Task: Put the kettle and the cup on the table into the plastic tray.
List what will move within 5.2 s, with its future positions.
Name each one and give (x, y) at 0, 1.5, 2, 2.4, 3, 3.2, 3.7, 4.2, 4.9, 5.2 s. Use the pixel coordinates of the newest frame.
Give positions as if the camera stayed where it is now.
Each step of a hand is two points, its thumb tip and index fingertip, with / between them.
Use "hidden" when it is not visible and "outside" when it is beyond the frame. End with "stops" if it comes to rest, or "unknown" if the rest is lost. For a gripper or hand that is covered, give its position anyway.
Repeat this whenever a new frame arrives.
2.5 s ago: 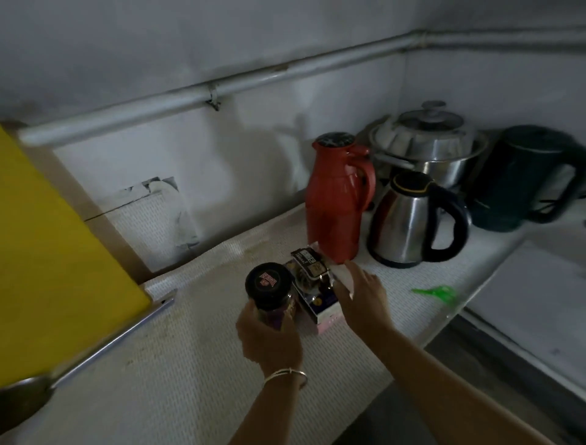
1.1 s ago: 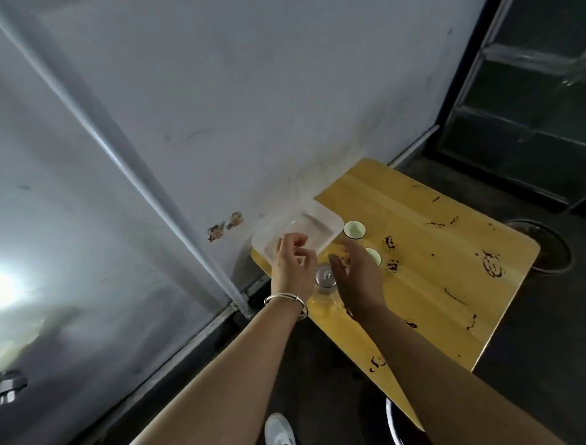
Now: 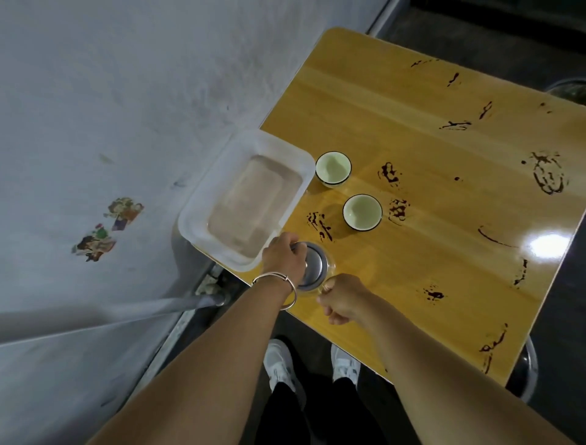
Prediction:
glass kettle with metal lid: (309, 268) (231, 223) stops
pale green cup with dark rim: (333, 169) (333, 169) (333, 169) (338, 169) (299, 142) (262, 154) (254, 177) (242, 168) (248, 170) (248, 170)
pale green cup with dark rim: (363, 213) (363, 213) (363, 213) (361, 211) (333, 168) (293, 165) (277, 187) (281, 183) stops
left hand: (300, 240)/(298, 236) (221, 182)/(215, 183) (332, 188)/(325, 150) (342, 184)/(335, 137) (305, 156)/(295, 120) (263, 166)/(259, 132) (246, 171)/(256, 151) (267, 162)/(274, 138) (442, 254)/(442, 212) (544, 313)/(527, 267)
right hand: (320, 298)/(321, 300) (252, 227)/(254, 226) (334, 217)/(379, 190) (345, 211)/(380, 183) (314, 168)/(348, 137) (274, 165)/(303, 138) (269, 187)/(281, 167) (280, 171)/(292, 146) (472, 262)/(510, 227) outside

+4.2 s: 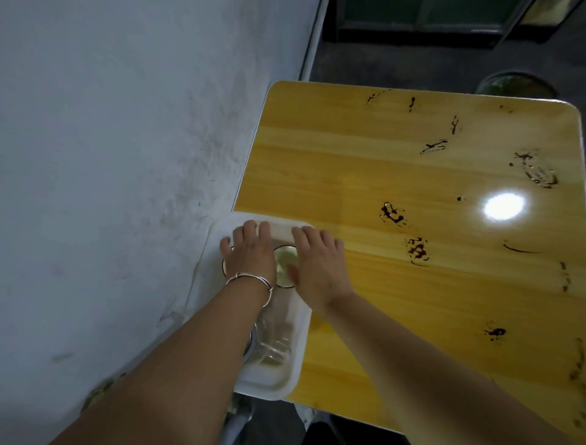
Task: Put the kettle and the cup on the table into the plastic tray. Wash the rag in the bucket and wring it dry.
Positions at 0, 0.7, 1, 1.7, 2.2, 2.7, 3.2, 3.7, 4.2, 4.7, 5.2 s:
pink rag: hidden hidden hidden (506, 337) (506, 337) (506, 337) (506, 337) (510, 338) (489, 338) (499, 348) (483, 349)
left hand: (265, 249)/(264, 219) (543, 323)/(522, 271) outside outside outside outside outside (514, 347)/(502, 343) (485, 352)/(482, 354) (482, 357)/(474, 353) (487, 372)/(481, 367)
right hand: (289, 260)/(292, 226) outside outside outside outside outside outside (508, 331)/(495, 333) (481, 326)/(478, 329) (499, 357)/(493, 355) (476, 332)/(465, 321)

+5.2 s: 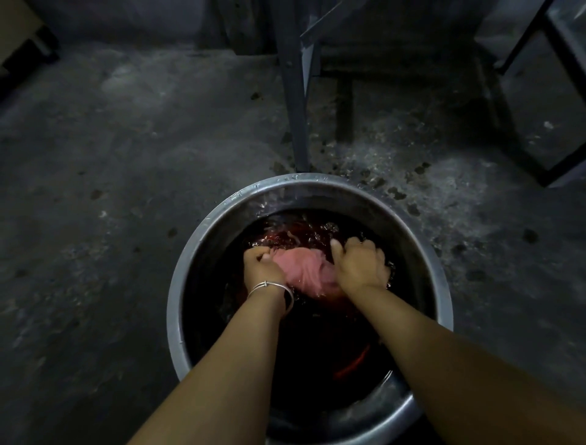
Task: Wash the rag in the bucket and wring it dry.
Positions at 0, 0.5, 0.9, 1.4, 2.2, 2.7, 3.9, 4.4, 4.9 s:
pink rag: (303, 270) (286, 263) (302, 270) (291, 276) (304, 268) (309, 262) (320, 244) (317, 250) (325, 239)
left hand: (267, 258)/(274, 249) (290, 232)/(299, 242) (281, 251)/(283, 249) (280, 235)/(306, 243) (280, 238)/(298, 263) (295, 224)/(312, 241) (341, 267)/(322, 251) (335, 267)/(328, 268) (348, 268)/(343, 260)
right hand: (333, 238)/(348, 245) (284, 233)/(283, 260) (311, 244)/(323, 242) (287, 244)/(291, 260) (306, 272)/(299, 249) (306, 243)/(307, 234) (311, 208)/(300, 224) (319, 198)/(299, 219) (308, 189)/(294, 197)

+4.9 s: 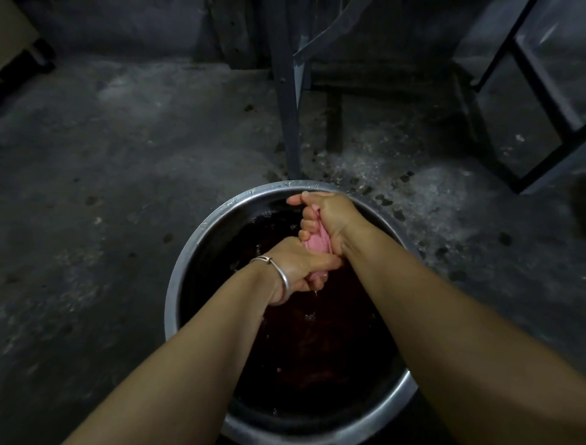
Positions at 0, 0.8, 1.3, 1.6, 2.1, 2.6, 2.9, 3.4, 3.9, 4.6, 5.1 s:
pink rag: (318, 240) (321, 265) (304, 236) (304, 227) (310, 205) (307, 180) (348, 104) hidden hidden hidden hidden
left hand: (339, 268)/(335, 260) (320, 257)/(306, 238) (326, 257)/(294, 235) (307, 224)/(306, 219) (316, 189)/(305, 195) (325, 191)/(292, 177) (333, 58)/(324, 79) unknown
right hand: (302, 195)/(288, 202) (328, 214)/(321, 213) (302, 210)/(302, 223) (318, 209)/(311, 194) (308, 183)/(310, 176) (301, 155)/(291, 146) (364, 62)/(309, 66) unknown

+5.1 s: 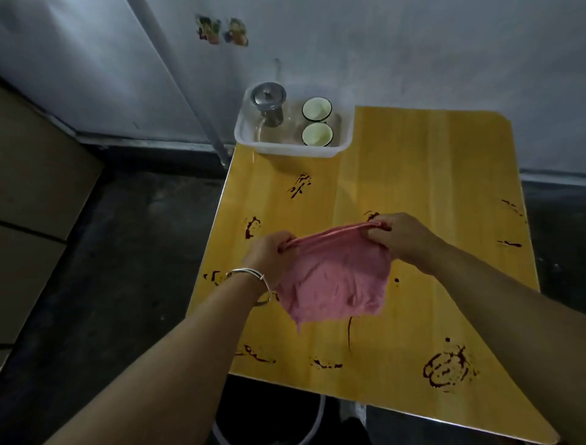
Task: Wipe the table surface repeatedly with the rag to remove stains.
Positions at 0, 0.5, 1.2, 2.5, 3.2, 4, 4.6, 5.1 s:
pink rag: (333, 273) (348, 283) (316, 284) (257, 286) (250, 288) (220, 289) (223, 298) (247, 283)
left hand: (293, 249)/(300, 253) (319, 287)/(331, 285) (202, 313)/(196, 290) (208, 309)/(202, 289) (201, 317)/(200, 291) (202, 316)/(200, 301) (198, 316)/(200, 305) (213, 320)/(206, 299)
right hand: (364, 229)/(361, 238) (355, 254)/(362, 262) (287, 288)/(306, 267) (244, 304)/(238, 281) (243, 304)/(232, 284) (208, 307)/(199, 296) (224, 321)/(210, 310) (247, 303)/(233, 287)

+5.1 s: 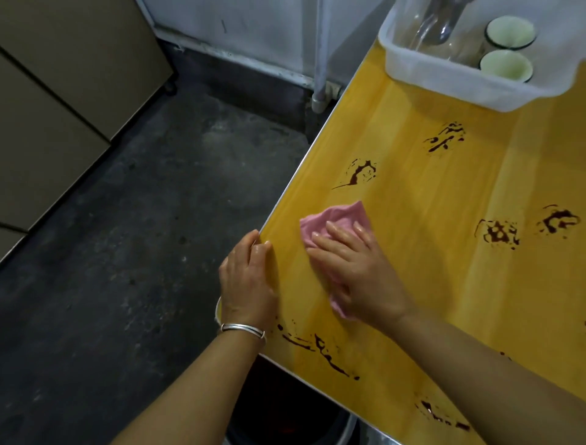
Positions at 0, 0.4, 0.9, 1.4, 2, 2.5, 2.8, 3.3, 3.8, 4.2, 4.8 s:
pink rag: (337, 248) (406, 183) (403, 194) (406, 199) (421, 196) (432, 194) (471, 158) (409, 172) (404, 153) (468, 137) (439, 140)
left hand: (268, 283)/(269, 251) (294, 195)/(297, 167) (294, 199)/(294, 172) (294, 200)/(294, 173) (297, 203)/(299, 168) (338, 178)/(351, 150) (346, 167)/(355, 140) (365, 161)/(356, 142) (368, 164)/(354, 144) (354, 168)/(356, 143) (357, 163)/(356, 145)
right hand: (329, 276)/(313, 247) (379, 176)/(386, 150) (380, 200)/(371, 179) (380, 210)/(375, 185) (395, 200)/(392, 182) (404, 197)/(404, 178) (453, 148)/(467, 132) (390, 185)/(379, 165) (383, 159)/(376, 145) (451, 120)/(475, 102) (417, 134)/(420, 111)

